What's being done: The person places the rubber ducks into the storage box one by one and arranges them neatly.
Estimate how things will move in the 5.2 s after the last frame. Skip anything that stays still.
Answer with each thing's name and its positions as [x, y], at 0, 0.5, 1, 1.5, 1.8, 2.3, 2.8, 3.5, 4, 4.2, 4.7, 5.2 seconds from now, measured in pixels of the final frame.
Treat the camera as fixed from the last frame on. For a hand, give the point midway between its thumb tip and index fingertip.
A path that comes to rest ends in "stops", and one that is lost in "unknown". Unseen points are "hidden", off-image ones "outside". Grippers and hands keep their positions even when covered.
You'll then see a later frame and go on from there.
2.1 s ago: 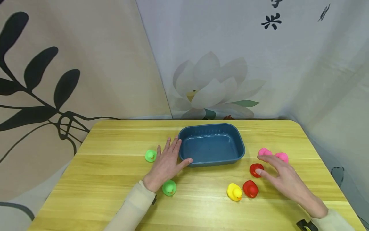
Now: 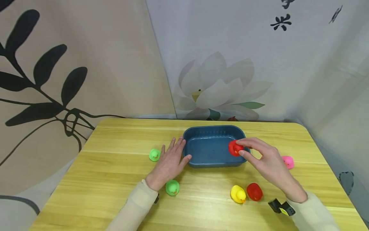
red rubber duck: [236, 148] [222, 142] [209, 139] [202, 138] [199, 137] [197, 139] [196, 140] [195, 143] stops
right hand: [234, 149] [220, 142] [207, 138] [199, 137] [195, 137] [192, 137] [192, 138] [190, 140] [190, 140] [191, 136] [199, 134] [213, 143]

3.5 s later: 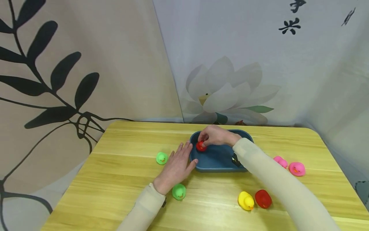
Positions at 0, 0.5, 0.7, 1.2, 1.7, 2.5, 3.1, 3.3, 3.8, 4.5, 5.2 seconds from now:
right hand: [197, 144] [197, 144] [197, 140] [205, 138] [220, 147] [248, 156] [266, 157] [274, 156] [290, 155] [294, 165] [293, 166]

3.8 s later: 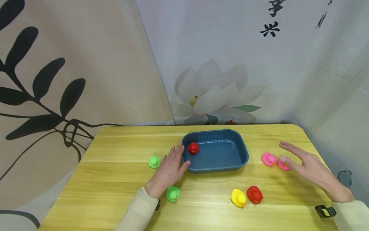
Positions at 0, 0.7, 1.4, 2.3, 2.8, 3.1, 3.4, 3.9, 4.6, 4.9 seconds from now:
pink rubber duck: [284, 164] [284, 164] [283, 162] [280, 150] [270, 148] [264, 146] [258, 145] [245, 145] [223, 144] [218, 143]
right hand: [277, 151] [280, 160] [280, 161] [281, 150] [272, 148] [266, 147] [260, 147] [247, 147] [223, 146] [218, 145]

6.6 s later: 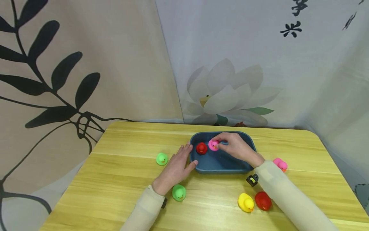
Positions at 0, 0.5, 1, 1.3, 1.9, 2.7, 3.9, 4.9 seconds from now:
right hand: [210, 143] [210, 145] [210, 147] [209, 147] [218, 144] [247, 152] [275, 161] [279, 167]

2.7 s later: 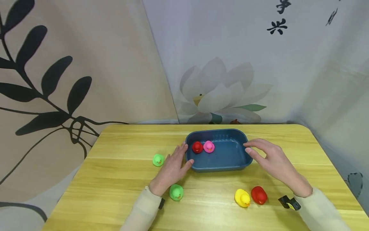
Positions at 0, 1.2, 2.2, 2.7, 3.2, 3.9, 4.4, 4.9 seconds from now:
pink rubber duck: [274, 159] [274, 159] [274, 160] [272, 158] [269, 155] [262, 151] [251, 148] [244, 146]
right hand: [240, 148] [268, 156] [273, 161] [270, 159] [268, 157] [260, 153] [251, 150] [242, 147]

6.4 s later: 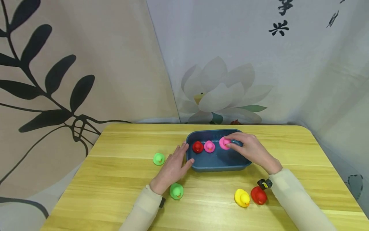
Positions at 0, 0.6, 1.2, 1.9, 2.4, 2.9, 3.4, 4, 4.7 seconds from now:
right hand: [222, 143] [219, 143] [217, 143] [217, 144] [219, 143] [230, 150] [238, 160] [240, 178] [238, 197]

